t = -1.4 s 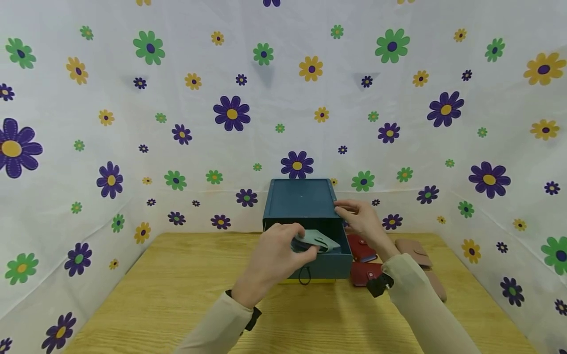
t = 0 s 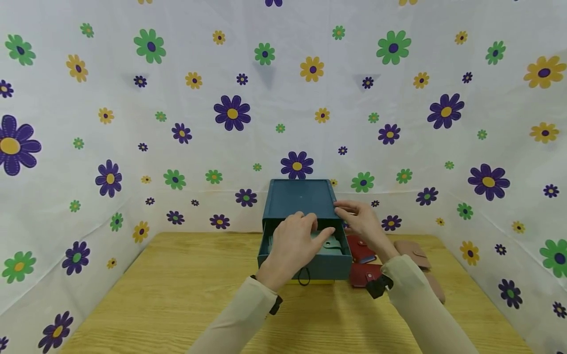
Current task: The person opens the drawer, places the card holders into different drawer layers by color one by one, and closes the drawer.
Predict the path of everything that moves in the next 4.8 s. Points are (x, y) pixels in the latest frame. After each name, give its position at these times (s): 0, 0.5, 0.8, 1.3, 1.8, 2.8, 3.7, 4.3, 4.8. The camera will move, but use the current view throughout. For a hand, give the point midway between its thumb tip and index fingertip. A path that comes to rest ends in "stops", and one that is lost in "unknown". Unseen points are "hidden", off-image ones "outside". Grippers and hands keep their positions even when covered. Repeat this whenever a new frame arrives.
left hand: (313, 230) (306, 231) (303, 232) (299, 239) (297, 241) (300, 262) (301, 273) (302, 268) (302, 259)

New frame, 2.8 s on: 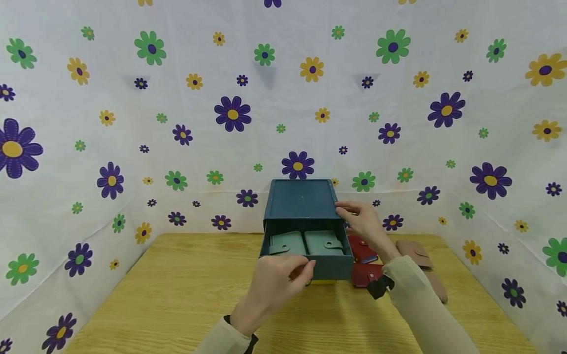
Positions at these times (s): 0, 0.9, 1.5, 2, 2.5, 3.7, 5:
teal plastic drawer: (307, 257) (306, 257) (306, 255) (306, 249) (305, 241) (305, 230) (304, 230)
left hand: (301, 262) (303, 273) (304, 269) (303, 259) (303, 251) (298, 235) (290, 235)

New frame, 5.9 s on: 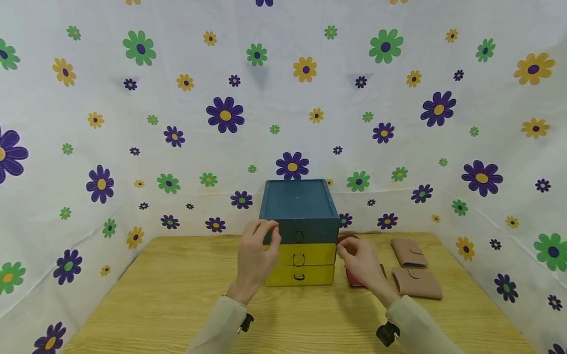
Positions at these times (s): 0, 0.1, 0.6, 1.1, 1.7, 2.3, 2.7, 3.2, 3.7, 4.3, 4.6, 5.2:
yellow plastic drawer: (299, 255) (299, 255) (299, 255) (299, 255) (299, 254) (298, 259) (299, 261) (300, 267) (300, 273) (301, 278) stops
left hand: (270, 224) (267, 220) (263, 210) (262, 207) stops
right hand: (324, 244) (321, 251) (306, 264) (298, 262) (290, 262) (290, 266) (291, 274) (292, 287) (292, 296) (293, 305) (293, 306) (294, 311)

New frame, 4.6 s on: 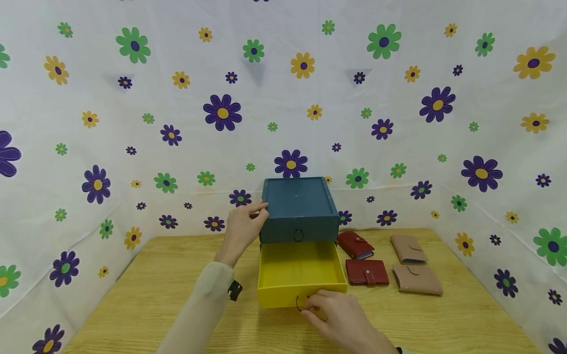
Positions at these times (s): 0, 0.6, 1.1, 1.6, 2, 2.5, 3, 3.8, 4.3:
right hand: (294, 305) (294, 310) (293, 316) (294, 318) (306, 293) (333, 261) (350, 257) (355, 273) (352, 279)

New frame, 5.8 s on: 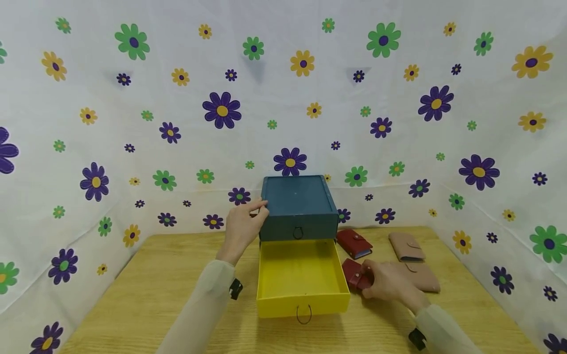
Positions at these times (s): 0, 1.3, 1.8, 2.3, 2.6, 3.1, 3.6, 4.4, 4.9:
red card holder: (359, 275) (360, 255) (348, 262) (335, 266) (327, 269) (316, 272) (297, 274) (281, 274) (281, 277)
right hand: (349, 277) (352, 261) (341, 265) (330, 269) (322, 271) (311, 273) (292, 272) (270, 269) (278, 265)

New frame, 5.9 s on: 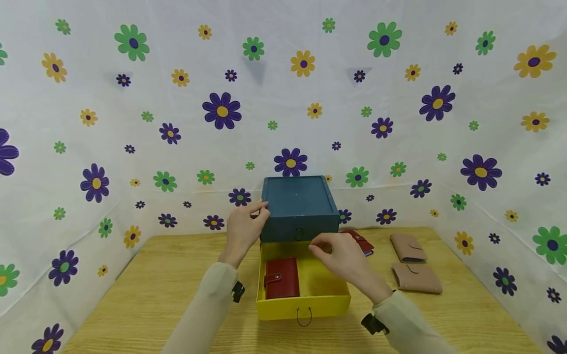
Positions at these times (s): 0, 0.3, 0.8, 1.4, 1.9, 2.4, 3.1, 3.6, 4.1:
red card holder: (361, 243) (361, 243) (361, 243) (361, 243) (352, 244) (350, 243) (351, 242) (350, 246) (349, 247)
right hand: (300, 245) (310, 237) (331, 223) (341, 231) (344, 240) (340, 242) (341, 248) stops

